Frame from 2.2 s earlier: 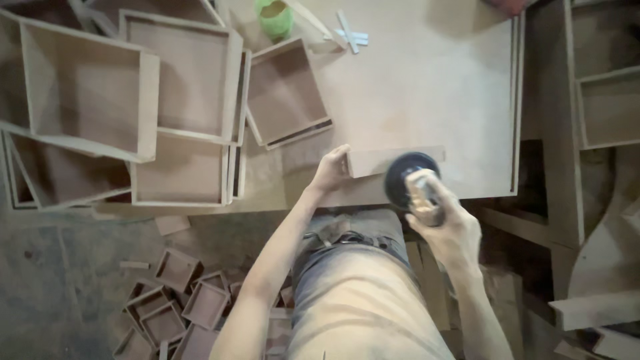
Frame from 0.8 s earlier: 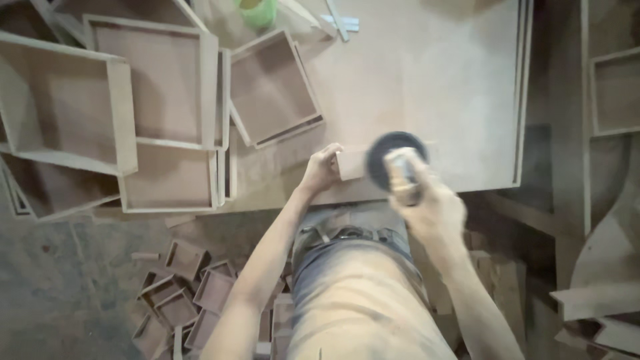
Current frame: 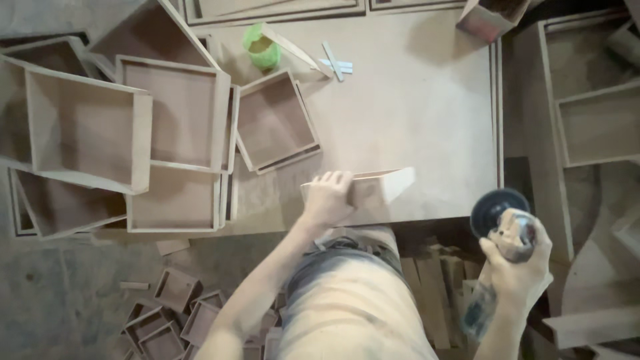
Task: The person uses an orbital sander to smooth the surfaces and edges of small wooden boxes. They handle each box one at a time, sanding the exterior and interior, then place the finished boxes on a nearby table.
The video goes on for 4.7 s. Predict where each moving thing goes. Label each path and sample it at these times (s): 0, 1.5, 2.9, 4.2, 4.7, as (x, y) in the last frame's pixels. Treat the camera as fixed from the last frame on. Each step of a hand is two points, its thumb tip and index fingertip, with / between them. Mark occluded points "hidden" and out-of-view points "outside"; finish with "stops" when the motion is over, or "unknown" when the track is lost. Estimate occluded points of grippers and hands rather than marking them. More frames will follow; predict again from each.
handheld power sander with black disc: (508, 236) (364, 189) (384, 197) (420, 183) (379, 195)
small square wooden box: (362, 192) (380, 180) (379, 182) (355, 190) (357, 185)
left hand: (351, 204)/(348, 182) (339, 188)/(338, 168) (341, 190)/(334, 176) (332, 183)/(332, 179) (332, 186)/(332, 178)
right hand: (482, 241)/(534, 222) (366, 215)/(364, 172) (385, 222)/(385, 182) (406, 204)/(429, 170) (372, 215)/(383, 183)

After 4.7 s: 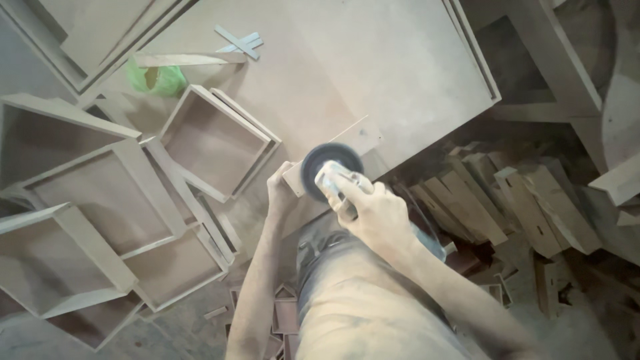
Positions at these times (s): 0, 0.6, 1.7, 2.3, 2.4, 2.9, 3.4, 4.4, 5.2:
handheld power sander with black disc: (337, 183) (361, 165) (319, 196) (495, 184) (501, 196) (438, 201) (325, 195) (491, 210) (393, 148)
small square wooden box: (332, 160) (324, 171) (330, 162) (336, 167) (314, 180) (314, 181) (332, 150) (325, 128) (319, 124)
left hand: (305, 174)/(302, 166) (303, 177)/(298, 173) (298, 177)/(292, 174) (306, 195)/(295, 176) (323, 188)/(317, 169) (278, 193)/(271, 169) (294, 158)/(297, 148) (353, 162)/(336, 154) (312, 157)/(296, 158)
right hand: (341, 206)/(333, 170) (354, 196)/(360, 149) (329, 218)/(315, 188) (466, 194)/(524, 157) (472, 204)/(531, 174) (416, 217)/(458, 179) (330, 223)/(321, 177) (471, 214)/(514, 180) (383, 168)/(403, 126)

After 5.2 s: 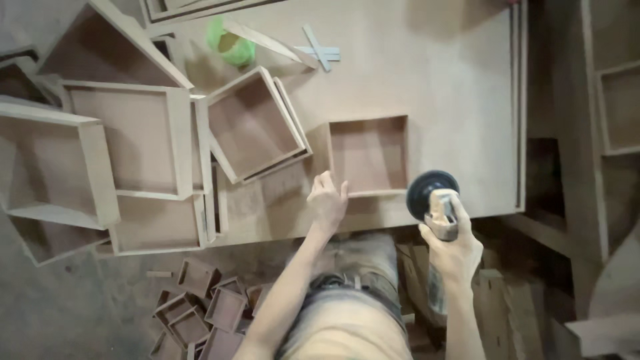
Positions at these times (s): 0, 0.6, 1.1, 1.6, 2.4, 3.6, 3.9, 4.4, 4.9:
handheld power sander with black disc: (439, 210) (348, 131) (415, 117) (433, 149) (385, 148) (433, 142) (434, 168) (452, 239) (433, 224)
small square wooden box: (368, 157) (386, 151) (377, 159) (375, 155) (373, 152) (369, 150) (365, 148) (379, 154) (388, 150)
left hand: (348, 183)/(333, 177) (351, 184)/(344, 189) (351, 188)/(342, 191) (349, 185)/(340, 190) (345, 181)/(337, 185) (344, 180)/(336, 186) (342, 179)/(334, 186) (365, 201)/(358, 202) (366, 122)/(363, 123)
right hand: (422, 224)/(456, 195) (345, 154)/(346, 119) (405, 139)/(422, 99) (419, 169)/(443, 135) (376, 168)/(390, 139) (418, 162)/(440, 127) (417, 186)/(441, 154) (431, 247)/(466, 232) (412, 235)/(447, 215)

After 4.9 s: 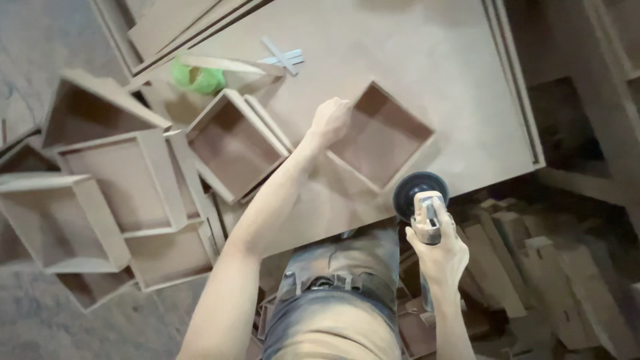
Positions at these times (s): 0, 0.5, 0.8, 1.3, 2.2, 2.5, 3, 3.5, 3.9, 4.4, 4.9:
handheld power sander with black disc: (426, 212) (349, 179) (343, 175) (380, 203) (414, 204) (442, 170) (445, 122) (432, 158) (446, 151) (497, 200) (472, 211)
small square wooden box: (379, 136) (383, 128) (383, 128) (383, 129) (381, 134) (378, 136) (369, 136) (375, 133) (373, 133) (363, 132) (351, 129)
left hand: (348, 113)/(347, 115) (344, 114)/(344, 116) (343, 114)/(342, 113) (340, 110)/(343, 109) (339, 114)/(341, 113) (336, 116)/(337, 115) (331, 117)/(333, 118) (331, 119)/(331, 118) (331, 121)/(331, 120) (385, 185)/(385, 174) (374, 181)/(381, 182)
right hand: (407, 228)/(438, 201) (345, 202)/(348, 171) (339, 202)/(340, 166) (372, 224)/(386, 192) (411, 223)/(414, 197) (440, 191)/(443, 159) (434, 146)/(453, 106) (424, 184)/(438, 150) (440, 171)/(452, 143) (476, 204)/(524, 183) (451, 217)/(497, 193)

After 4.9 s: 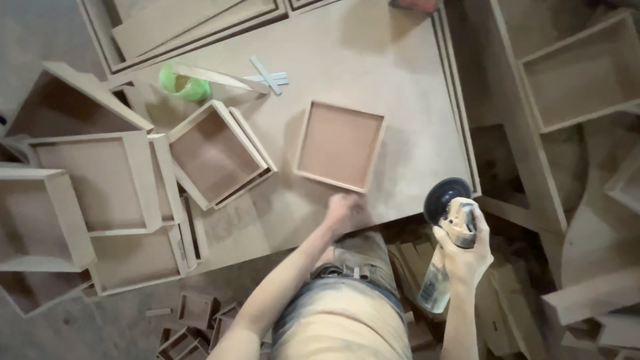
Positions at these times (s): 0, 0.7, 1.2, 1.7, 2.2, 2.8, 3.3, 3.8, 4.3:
handheld power sander with black disc: (454, 222) (340, 145) (373, 119) (413, 140) (444, 229) (415, 176) (370, 124) (429, 147) (410, 209)
small square wooden box: (340, 146) (366, 153) (364, 152) (361, 149) (367, 151) (370, 156) (368, 160) (366, 157) (365, 153)
left hand: (360, 195)/(366, 196) (340, 190)/(337, 192) (338, 183)/(331, 191) (337, 180)/(330, 189) (350, 173)/(338, 168) (334, 169)/(325, 172) (331, 172)/(325, 175) (332, 171)/(324, 177) (332, 166)/(323, 169)
right hand: (436, 227)/(475, 207) (340, 165)/(341, 136) (371, 137)/(375, 105) (401, 159)/(420, 124) (425, 237)/(457, 220) (400, 192)/(424, 165) (363, 144)/(371, 114) (417, 165)/(439, 131) (397, 226)/(419, 197)

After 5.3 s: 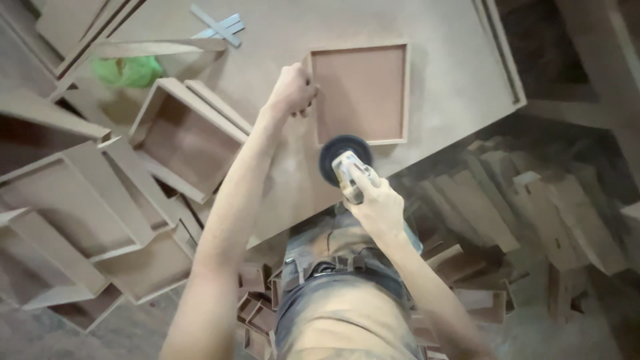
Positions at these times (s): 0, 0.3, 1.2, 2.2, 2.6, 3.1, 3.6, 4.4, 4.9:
handheld power sander with black disc: (349, 172) (403, 175) (498, 173) (454, 165) (435, 198) (511, 225) (493, 221) (323, 204) (304, 206)
small square wooden box: (186, 139) (186, 139) (186, 139) (207, 168) (231, 159) (315, 205) (348, 175) (333, 163) (333, 158)
left hand: (316, 85)/(308, 97) (316, 92)/(307, 104) (306, 107)/(304, 116) (275, 152)/(255, 146) (279, 171)/(274, 162) (349, 184)/(342, 167) (319, 185)/(315, 167) (323, 168)/(315, 157) (319, 167)/(315, 158)
right hand: (346, 199)/(352, 165) (395, 198)/(410, 164) (477, 184)/(529, 163) (435, 185)/(483, 148) (415, 206)/(459, 172) (480, 221)/(564, 212) (470, 225)/(541, 199) (339, 227)/(318, 189) (321, 231)/(296, 195)

